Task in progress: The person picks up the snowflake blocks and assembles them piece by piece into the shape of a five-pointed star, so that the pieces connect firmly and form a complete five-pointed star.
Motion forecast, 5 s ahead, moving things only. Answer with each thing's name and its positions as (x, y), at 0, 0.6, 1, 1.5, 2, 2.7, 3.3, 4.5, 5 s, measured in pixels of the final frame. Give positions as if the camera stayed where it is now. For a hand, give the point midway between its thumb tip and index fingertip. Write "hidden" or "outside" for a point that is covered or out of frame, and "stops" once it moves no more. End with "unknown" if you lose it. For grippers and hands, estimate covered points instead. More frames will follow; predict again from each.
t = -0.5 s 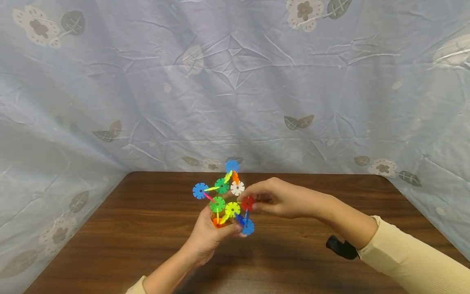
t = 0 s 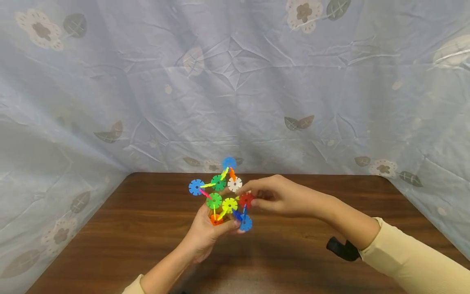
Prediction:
multicolored snowflake block star: (225, 194) (229, 197) (229, 197) (231, 200) (230, 204) (230, 205) (230, 205) (228, 187) (230, 185)
right hand: (244, 200) (247, 189) (245, 194) (247, 195) (246, 198) (247, 198) (245, 199) (244, 191) (246, 192)

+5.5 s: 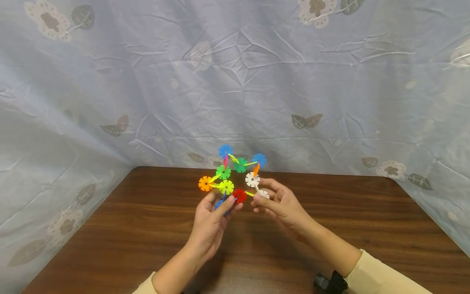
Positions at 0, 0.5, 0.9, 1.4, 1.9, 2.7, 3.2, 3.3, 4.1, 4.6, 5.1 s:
multicolored snowflake block star: (235, 180) (236, 179) (237, 180) (239, 182) (239, 185) (249, 179) (251, 183) (251, 184) (259, 201) (258, 209) (260, 231)
left hand: (232, 194) (232, 191) (234, 192) (237, 192) (237, 196) (227, 186) (227, 187) (228, 188) (232, 195) (234, 203) (235, 226)
right hand: (253, 190) (252, 193) (252, 194) (253, 196) (251, 199) (261, 192) (265, 194) (272, 191) (282, 186) (281, 199) (282, 222)

